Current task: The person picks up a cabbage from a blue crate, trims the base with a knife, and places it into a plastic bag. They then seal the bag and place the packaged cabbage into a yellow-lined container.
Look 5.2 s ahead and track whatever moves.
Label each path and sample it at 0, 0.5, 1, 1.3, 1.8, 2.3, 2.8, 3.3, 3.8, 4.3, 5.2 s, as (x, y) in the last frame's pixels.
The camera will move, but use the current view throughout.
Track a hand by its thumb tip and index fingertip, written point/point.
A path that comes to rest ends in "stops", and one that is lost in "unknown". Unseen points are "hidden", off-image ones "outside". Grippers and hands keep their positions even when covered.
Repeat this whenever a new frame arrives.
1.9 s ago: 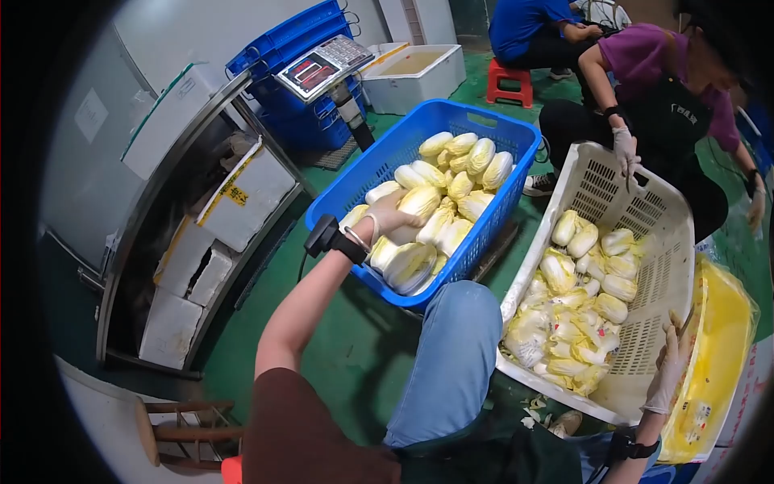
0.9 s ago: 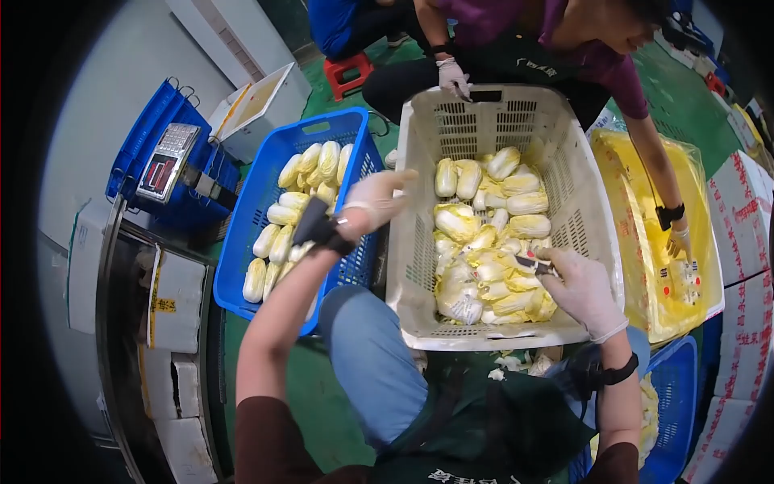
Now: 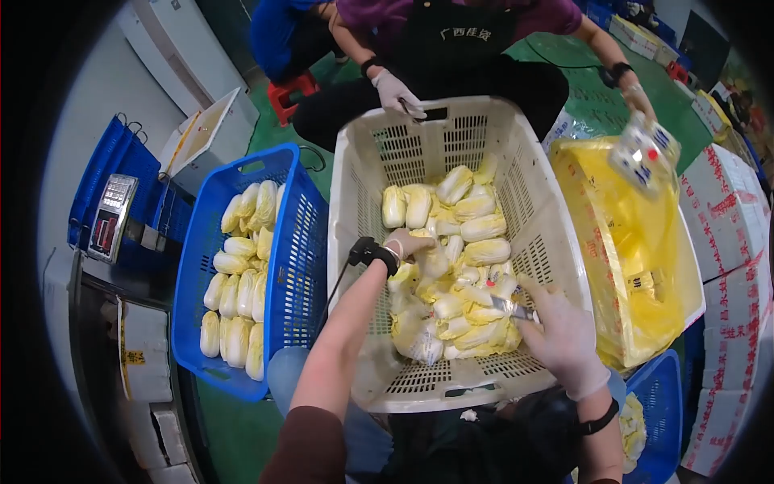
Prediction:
small knife: (513, 309) (512, 318) (511, 331) (505, 328) (496, 333) (487, 337) (497, 333) (533, 295) (444, 359) hidden hidden
baby cabbage with ruffled leaves: (431, 252) (474, 324) (452, 351) (464, 350) (459, 342) (445, 342) (451, 355) (433, 346) (435, 330) (415, 332) (441, 341)
left hand: (435, 243)/(424, 248) (440, 330)/(454, 287) (458, 358)/(465, 316) (465, 363)/(469, 316) (457, 356)/(462, 322) (448, 352)/(453, 314) (441, 355)/(455, 315) (395, 321)/(442, 297) (421, 314)/(448, 309) (396, 313)/(435, 288) (428, 339)/(440, 305)
right hand: (518, 325)/(527, 284) (495, 337)/(500, 300) (491, 338)/(498, 293) (492, 342)/(498, 296) (494, 312)/(496, 288) (460, 351)/(479, 301) (469, 347)/(478, 316) (500, 313)/(498, 296) (440, 367)/(456, 349) (453, 389)/(488, 333) (521, 312)/(549, 261)

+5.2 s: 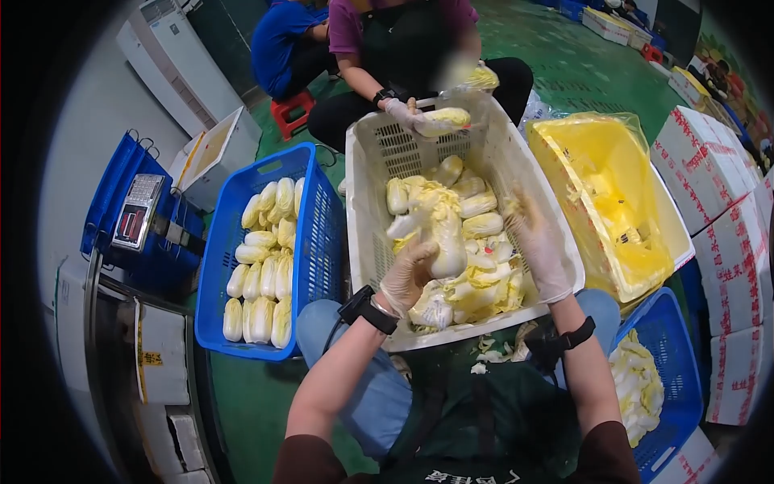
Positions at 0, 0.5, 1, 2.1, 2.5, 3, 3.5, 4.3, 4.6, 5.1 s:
small knife: hidden hidden hidden (447, 243) (448, 245) (449, 249) hidden hidden (547, 202) (513, 232)
baby cabbage with ruffled leaves: (443, 234) (465, 249) (399, 229) (429, 240) (416, 239) (433, 241) (434, 257) (461, 268) (361, 250) (241, 312)
left hand: (434, 246)/(442, 231) (463, 260)/(456, 230) (389, 226)/(411, 208) (413, 240)/(440, 225) (394, 250)/(420, 221) (408, 248)/(438, 224) (433, 287)/(441, 242) (439, 262)/(475, 259) (327, 257)/(364, 230) (243, 317)/(232, 302)
right hand: (500, 214)/(517, 186) (488, 226)/(488, 227) (540, 194)/(540, 190) (459, 252)/(472, 205) (506, 212)/(513, 193) (456, 256)/(467, 210) (505, 212)/(494, 206) (501, 231)/(495, 221) (532, 206)/(519, 212) (492, 224)/(483, 233)

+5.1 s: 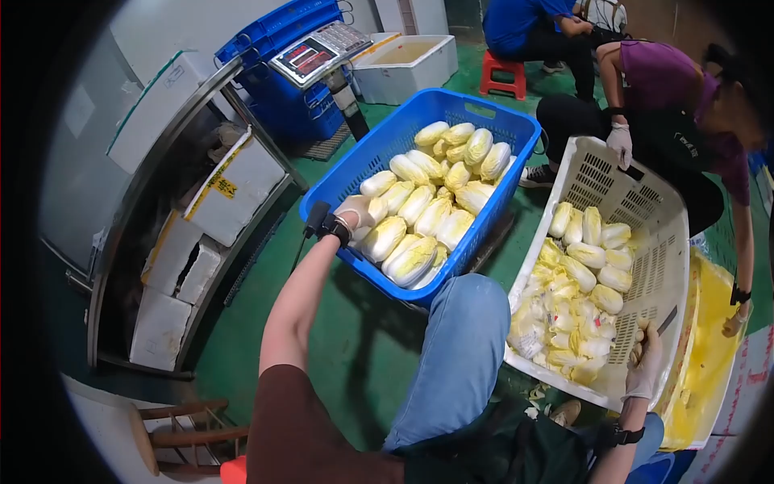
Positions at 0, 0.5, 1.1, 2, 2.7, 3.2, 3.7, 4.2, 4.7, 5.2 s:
small knife: (664, 341) (631, 342) (728, 411) (707, 360) (697, 366) (684, 339) (691, 344) (694, 360) (679, 369) (661, 379)
greenish baby cabbage: (579, 273) (579, 273) (583, 273) (658, 279) (619, 283) (624, 315) (642, 347) (625, 322) (623, 295) (633, 321)
left hand: (371, 224)/(367, 202) (501, 199)/(507, 179) (595, 286)/(606, 279) (660, 280)/(660, 260) (623, 284)/(632, 286) (632, 341)/(629, 302) (636, 328)/(642, 341) (630, 323)/(633, 325) (624, 314)/(624, 297) (634, 325)/(635, 317)
right hand: (652, 322)/(641, 323) (632, 349)/(632, 340) (724, 406)/(726, 390) (704, 356)/(696, 344) (686, 355)/(678, 362) (670, 339)/(678, 328) (679, 339)/(675, 333) (684, 350)/(678, 344) (660, 343)/(672, 329) (634, 342)/(643, 343)

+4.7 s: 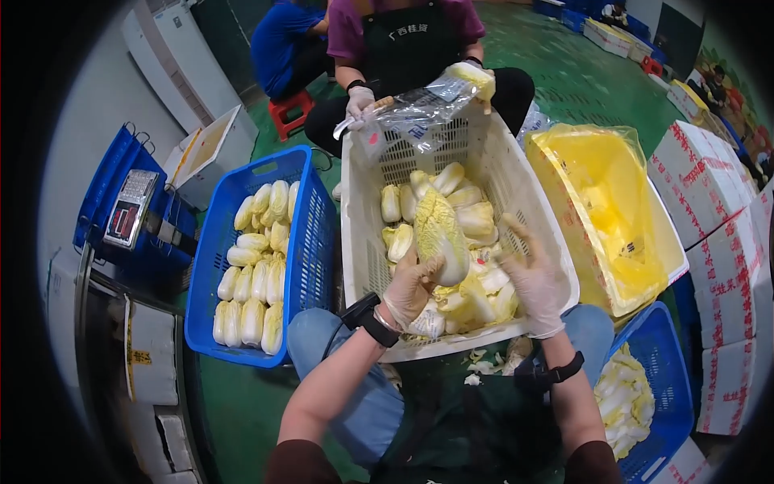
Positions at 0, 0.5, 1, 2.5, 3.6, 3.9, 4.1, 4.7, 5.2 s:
small knife: (546, 260) (524, 287) (499, 316) hidden (504, 242) (518, 243) (531, 238) (575, 241) (573, 227)
greenish baby cabbage: (441, 237) (466, 252) (405, 236) (440, 270) (469, 253) (480, 263) (476, 273) (437, 262) (322, 214)
left hand: (437, 258)/(437, 240) (451, 262)/(460, 250) (401, 232)/(418, 225) (418, 252)/(441, 251) (464, 287)/(447, 243) (462, 276)/(469, 254) (459, 281)/(470, 263) (411, 252)/(444, 252) (287, 229)/(324, 200)
right hand: (497, 256)/(507, 231) (469, 274)/(484, 266) (459, 308)/(478, 310) (531, 235)/(540, 208) (479, 267)/(487, 243) (495, 261)/(491, 241) (513, 245)/(499, 237) (549, 247)/(548, 245) (553, 231)/(549, 221)

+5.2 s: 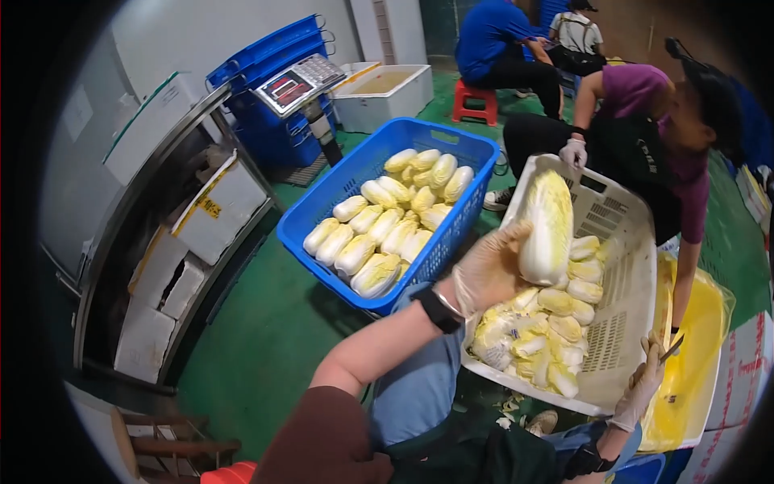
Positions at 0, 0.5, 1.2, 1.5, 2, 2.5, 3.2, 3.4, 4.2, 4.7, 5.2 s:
small knife: (669, 351) (641, 339) (618, 330) (613, 330) (606, 328) (686, 368) (689, 378) (674, 360) (591, 339) (639, 350) (602, 345)
greenish baby cabbage: (547, 227) (372, 203) (391, 186) (403, 188) (406, 197) stops
leafy yellow baby cabbage: (556, 301) (556, 301) (556, 301) (556, 301) (556, 301) (556, 301) (569, 294) (597, 293) (567, 324) (569, 340) (567, 347)
left hand: (529, 222)/(555, 218) (374, 194)/(376, 201) (396, 181)/(383, 179) (412, 185)/(401, 173) (414, 201)/(400, 178) (565, 280)/(573, 263) (571, 288)/(577, 278) (597, 281)/(603, 269) (575, 326)/(579, 317) (572, 328)/(586, 330) (573, 361)/(581, 337)
right hand: (657, 346)/(656, 336) (623, 339)/(623, 333) (604, 330)/(604, 327) (600, 329)/(600, 325) (593, 328)/(591, 325) (675, 365)/(669, 352) (682, 382)/(678, 369) (664, 361)/(658, 349) (579, 349)/(595, 333) (632, 349)/(643, 344) (587, 345)/(607, 324)

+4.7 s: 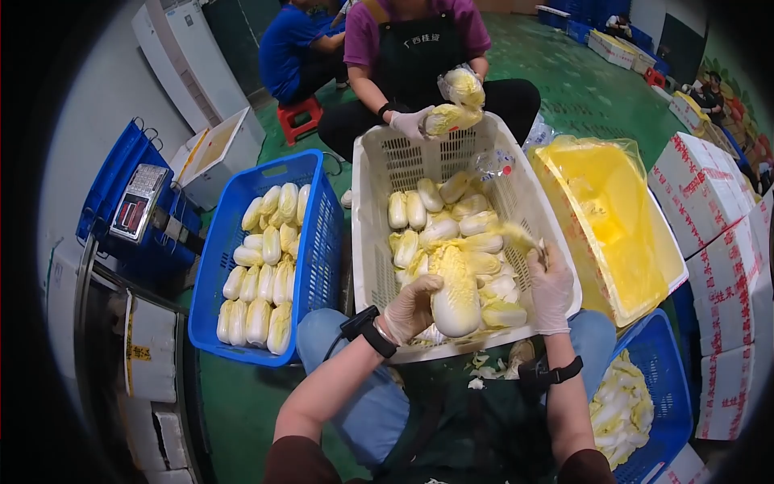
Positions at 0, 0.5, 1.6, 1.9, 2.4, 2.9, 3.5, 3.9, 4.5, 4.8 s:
small knife: (542, 252) (491, 273) (492, 279) (503, 274) (521, 267) (538, 259) (572, 249) (540, 261) (486, 280) (457, 289)
leafy yellow baby cabbage: (453, 289) (461, 295) (464, 286) (468, 287) (466, 295) (481, 296) (454, 277) (458, 283) (419, 260) (446, 281)
left hand: (440, 281)/(465, 270) (472, 305)/(472, 276) (471, 300)/(458, 262) (465, 303)/(463, 263) (465, 309)/(461, 272) (472, 310)/(479, 274) (459, 289)/(458, 265) (460, 290)/(457, 259) (402, 248)/(425, 244) (436, 267)/(453, 269)
right hand: (533, 256)/(542, 244) (475, 283)/(484, 252) (489, 283)/(488, 257) (499, 276)/(501, 256) (490, 288)/(497, 241) (527, 259)/(510, 259) (557, 248)/(543, 244) (481, 290)/(486, 278) (506, 266)/(539, 236) (465, 303)/(468, 262)

